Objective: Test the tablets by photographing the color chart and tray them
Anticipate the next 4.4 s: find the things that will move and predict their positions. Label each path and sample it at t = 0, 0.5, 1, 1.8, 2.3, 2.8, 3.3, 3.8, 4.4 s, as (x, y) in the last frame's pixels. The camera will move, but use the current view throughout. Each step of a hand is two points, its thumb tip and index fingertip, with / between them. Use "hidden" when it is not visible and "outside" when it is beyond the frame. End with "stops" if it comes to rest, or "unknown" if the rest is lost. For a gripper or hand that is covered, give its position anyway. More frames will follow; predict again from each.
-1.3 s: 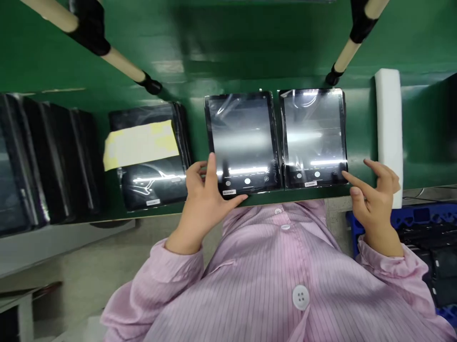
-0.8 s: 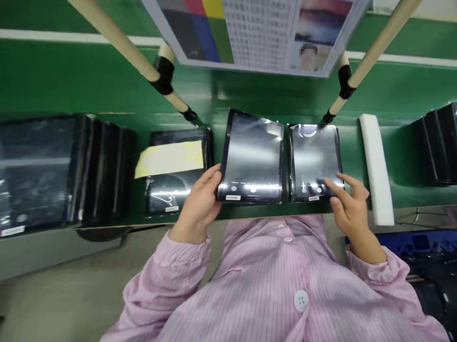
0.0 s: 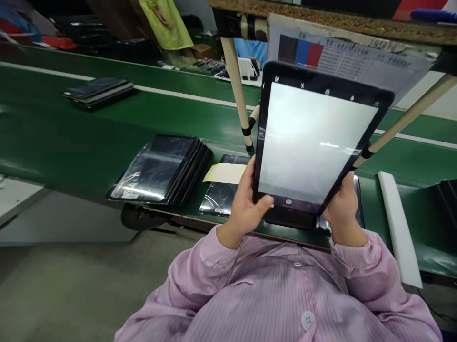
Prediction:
black tablet in plastic film: (316, 143) (322, 134) (316, 140) (294, 187) (287, 192) stops
black tablet in plastic film: (355, 204) (355, 204) (355, 204) (355, 204) (355, 204) (356, 204) (375, 180) (328, 139) (322, 141)
left hand: (272, 196)/(255, 157) (298, 205)/(253, 157) (269, 190)/(255, 159) (273, 183)/(272, 172) (311, 211)/(311, 194) (339, 211)/(323, 191) (317, 205)/(304, 170) (299, 211)/(253, 161) (299, 211)/(250, 163)
right hand: (349, 169)/(319, 162) (351, 166)/(326, 145) (350, 168)/(322, 154) (382, 181)/(377, 157) (366, 216)/(365, 208) (371, 205)/(366, 200) (386, 210)/(395, 187) (360, 168)/(316, 159) (356, 173)/(314, 160)

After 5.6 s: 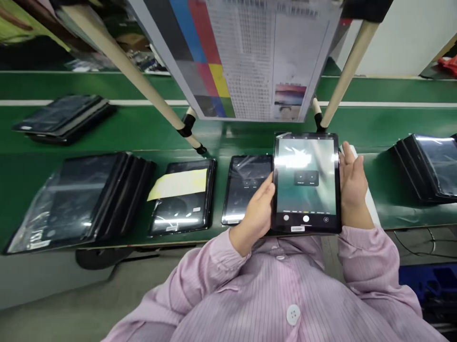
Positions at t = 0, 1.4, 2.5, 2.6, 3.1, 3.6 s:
black tablet in plastic film: (306, 183) (306, 188) (311, 188) (313, 188) (252, 189) (263, 195)
left hand: (275, 181)/(276, 171) (252, 199)/(257, 190) (303, 196)/(294, 177) (300, 198)/(293, 175) (229, 193)/(224, 178) (241, 192)/(239, 179)
right hand: (362, 152)/(339, 141) (331, 195)/(321, 191) (341, 180)/(329, 172) (344, 182)/(332, 171) (278, 180)/(279, 168) (287, 189)/(286, 174)

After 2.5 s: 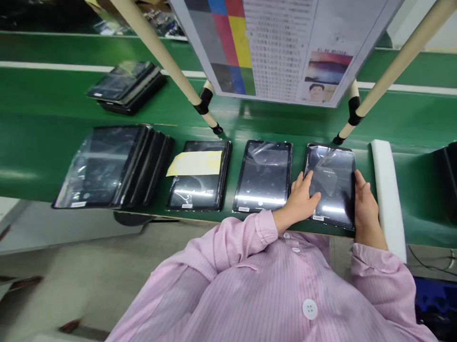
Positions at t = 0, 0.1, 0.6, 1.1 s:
black tablet in plastic film: (330, 186) (333, 187) (266, 179) (276, 187)
left hand: (319, 195)/(312, 172) (317, 196)/(312, 170) (242, 179)/(239, 163) (255, 181)/(253, 166)
right hand: (368, 184)/(354, 171) (373, 187)/(358, 171) (296, 173)/(298, 160) (305, 187)/(305, 168)

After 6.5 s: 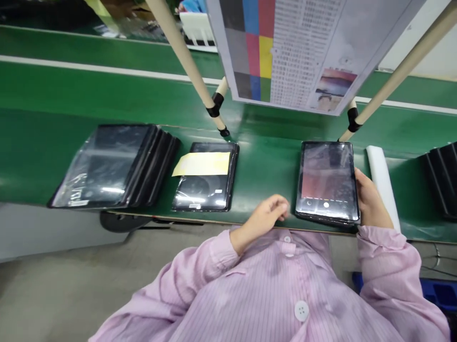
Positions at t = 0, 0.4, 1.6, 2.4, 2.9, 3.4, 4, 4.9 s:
black tablet in plastic film: (328, 181) (327, 182) (271, 174) stops
white foam strip: (382, 184) (382, 184) (346, 177) (331, 182) (328, 184) (326, 185) (337, 181) (340, 181)
left hand: (293, 206)/(292, 207) (310, 183)/(301, 169) (259, 221)/(269, 212) (258, 224)/(263, 210) (227, 212)/(235, 199) (266, 207)/(271, 210) (313, 213)/(322, 209) (312, 211)/(327, 208)
right hand: (354, 168)/(346, 169) (362, 180)/(351, 173) (367, 206)/(363, 188) (357, 195)/(349, 182) unknown

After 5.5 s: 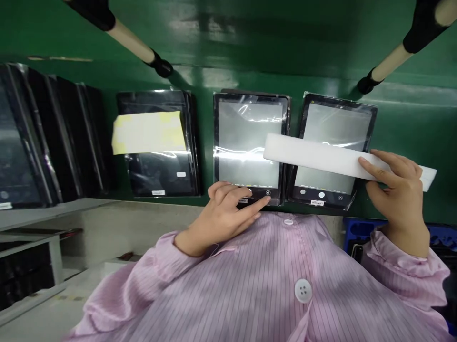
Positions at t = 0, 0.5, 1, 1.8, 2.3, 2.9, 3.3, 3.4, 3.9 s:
black tablet in plastic film: (251, 149) (251, 149) (247, 147) (195, 123) hidden hidden (219, 136) (202, 168) (254, 150)
white foam strip: (348, 161) (420, 160) (435, 228) stops
left hand: (255, 207)/(269, 200) (260, 207)/(268, 194) (236, 191)/(205, 146) (29, 245)/(74, 160) unknown
right hand: (371, 173)/(358, 161) (395, 184)/(415, 183) (343, 192)/(374, 166) (308, 191)/(296, 112) unknown

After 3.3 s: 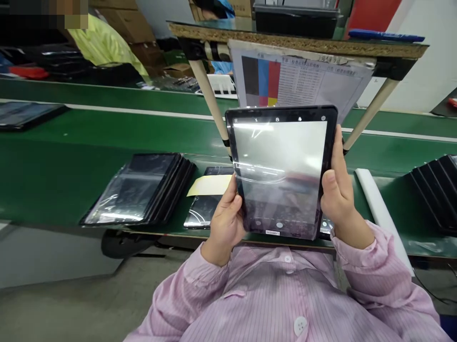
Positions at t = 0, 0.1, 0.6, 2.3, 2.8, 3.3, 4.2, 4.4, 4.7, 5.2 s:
black tablet in plastic film: (281, 172) (280, 177) (276, 195) (269, 195) stops
black tablet in plastic film: (326, 226) (326, 226) (326, 226) (324, 201) (328, 192) (289, 146) (285, 152) (282, 174) (302, 182) (327, 205)
left hand: (240, 195)/(235, 176) (243, 196)/(237, 178) (252, 195)/(251, 184) (320, 215)/(307, 197) (310, 210)/(297, 181) (275, 210)/(225, 166) (224, 197)/(223, 169) (236, 193)/(235, 172) (263, 198)/(259, 180) (315, 208)/(307, 195)

